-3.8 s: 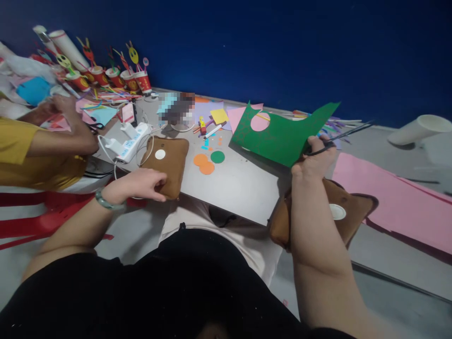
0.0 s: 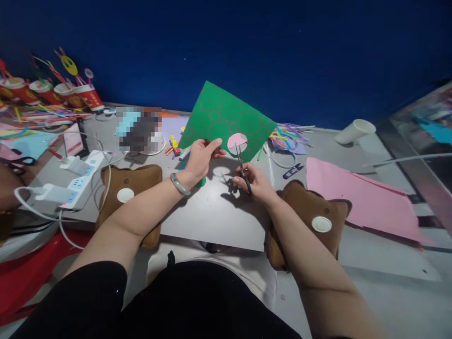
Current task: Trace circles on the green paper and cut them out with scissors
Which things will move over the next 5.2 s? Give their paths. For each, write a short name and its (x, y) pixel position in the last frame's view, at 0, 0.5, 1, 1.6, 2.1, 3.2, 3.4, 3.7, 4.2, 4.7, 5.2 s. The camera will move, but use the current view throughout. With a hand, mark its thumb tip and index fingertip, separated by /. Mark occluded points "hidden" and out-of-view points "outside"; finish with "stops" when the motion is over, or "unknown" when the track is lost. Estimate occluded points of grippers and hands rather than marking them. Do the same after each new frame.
green paper with traced circles: (227, 122) (232, 137) (239, 144) (242, 144) (242, 144) (244, 142) (246, 141) stops
black-handled scissors: (242, 166) (245, 168) (248, 169) (250, 167) stops
left hand: (227, 133)/(216, 144) (236, 152)/(232, 161) (246, 155)/(234, 174) (247, 157)/(233, 180) (247, 157)/(233, 181) (251, 154)/(236, 181) (251, 154)/(237, 181) (252, 153)/(237, 180) (250, 154)/(237, 178) (246, 158)/(238, 178) (243, 159)/(238, 177)
right hand: (228, 182)/(237, 173) (231, 176)/(237, 171) (234, 175)/(234, 169) (238, 172)/(238, 172) (239, 171)/(241, 175) (240, 172)/(243, 173) (240, 172)/(243, 173) (240, 173)/(244, 174) (240, 174)/(245, 173) stops

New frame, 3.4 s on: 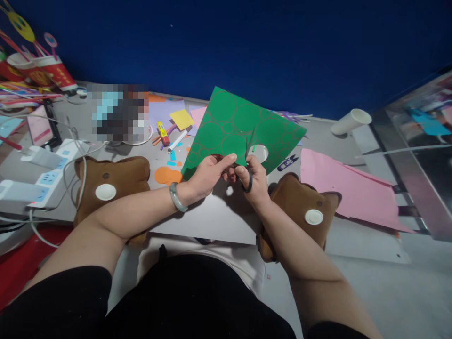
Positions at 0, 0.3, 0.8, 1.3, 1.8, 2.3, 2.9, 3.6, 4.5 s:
green paper with traced circles: (242, 130) (242, 129) (241, 127) (239, 126) (240, 127) (238, 127) (242, 125) (287, 105) (296, 103)
black-handled scissors: (246, 159) (247, 160) (246, 159) (245, 158) (245, 157) (245, 157) (249, 157) (279, 146) (283, 147)
yellow glue stick: (162, 134) (162, 134) (162, 134) (162, 134) (162, 134) (162, 134) (162, 134) hidden (198, 129)
left hand: (247, 145)/(231, 174) (248, 143)/(231, 173) (246, 145)/(231, 172) (241, 149)/(232, 172) (238, 150)/(232, 170) (239, 149)/(232, 169) (242, 151)/(232, 167) (168, 132)/(164, 123) (201, 137)/(205, 131)
right hand: (234, 165)/(238, 166) (234, 166)/(239, 166) (235, 168)/(239, 166) (239, 168)/(239, 166) (239, 168)/(241, 167) (238, 171)/(243, 167) (242, 171)/(245, 167) (269, 154)/(263, 151) (273, 149)/(267, 150)

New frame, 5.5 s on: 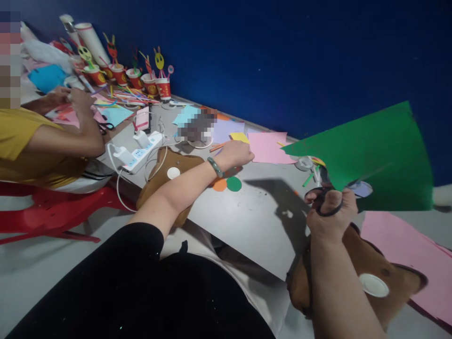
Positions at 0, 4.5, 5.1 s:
green paper with traced circles: (371, 158) hidden (358, 159)
black-handled scissors: (339, 193) hidden (355, 193)
left hand: (248, 152)/(243, 155) (189, 225)/(196, 190) (167, 194)/(179, 186)

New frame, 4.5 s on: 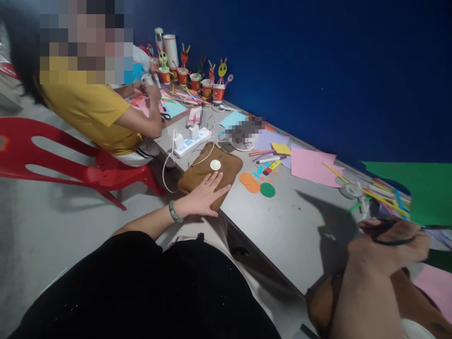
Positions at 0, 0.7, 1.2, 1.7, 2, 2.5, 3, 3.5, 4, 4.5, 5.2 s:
green paper with traced circles: hidden (429, 195) (451, 207) outside outside (429, 189) (404, 184) outside (449, 201) (440, 201) (416, 199)
black-handled scissors: hidden (417, 232) (416, 231) (431, 237) (444, 241) (387, 222) (374, 222) (398, 228) (392, 224) stops
brown bear-shaped hand warmer: (210, 174) (211, 166) (220, 185) (223, 170) (224, 173) (221, 165) (222, 169) stops
yellow glue stick: (272, 168) (272, 168) (272, 168) (272, 168) (272, 168) (272, 168) (272, 168) (272, 168) (272, 168) (306, 175) (284, 163)
white marker pen: (268, 160) (268, 160) (268, 160) (268, 160) (268, 160) (268, 160) (268, 160) (279, 158) (294, 154) (284, 153) (284, 153)
left hand: (215, 215)/(229, 186) (211, 179)/(222, 176) (216, 204)/(228, 202) (225, 176)/(232, 173) (235, 203)/(240, 190) (233, 177)/(239, 168) (265, 180)/(262, 167) (285, 168)/(277, 157) (279, 166)/(283, 166) (296, 197)/(309, 190) (261, 186)/(296, 180)

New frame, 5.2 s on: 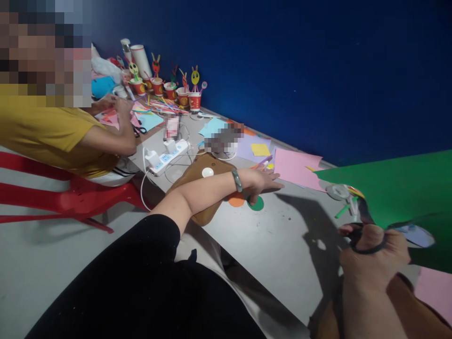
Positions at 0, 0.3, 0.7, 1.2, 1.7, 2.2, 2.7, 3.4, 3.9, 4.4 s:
green paper with traced circles: (403, 202) (397, 200) (416, 204) (422, 206) (417, 205) (423, 205) (421, 204) (384, 191) (331, 191) (364, 187)
black-handled scissors: (381, 234) (378, 232) (375, 231) (373, 228) (375, 228) (374, 230) (374, 231) (355, 223) (326, 219) (352, 222)
white marker pen: (263, 164) (263, 164) (263, 164) (258, 174) (265, 165) stops
left hand: (248, 197)/(281, 185) (258, 191)/(282, 175) (249, 169)/(247, 171) (244, 184)/(244, 184) (263, 189)/(261, 179) (233, 198)/(247, 189) (253, 181)/(257, 180) (221, 183)/(219, 171) (263, 220)/(258, 213) (298, 228)/(293, 205)
right hand: (359, 213)/(366, 231) (360, 211)/(368, 230) (357, 205)/(365, 226) (355, 209)/(367, 225) (356, 202)/(369, 225) (357, 209)/(366, 226) (366, 219)/(363, 225) (341, 206)/(344, 218) (312, 220)/(314, 217) (340, 226)/(327, 220)

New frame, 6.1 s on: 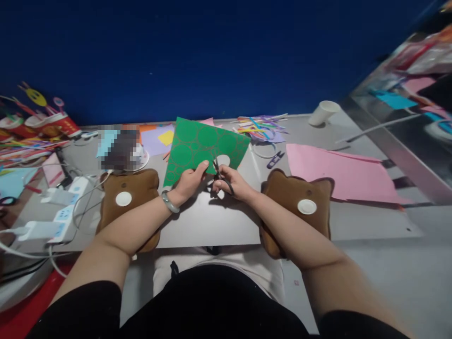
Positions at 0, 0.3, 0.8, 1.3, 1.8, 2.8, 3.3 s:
green paper with traced circles: (203, 151) (204, 150) (205, 146) (209, 147) (211, 147) stops
left hand: (207, 157)/(201, 180) (210, 159)/(203, 180) (212, 160)/(202, 182) (214, 162)/(203, 184) stops

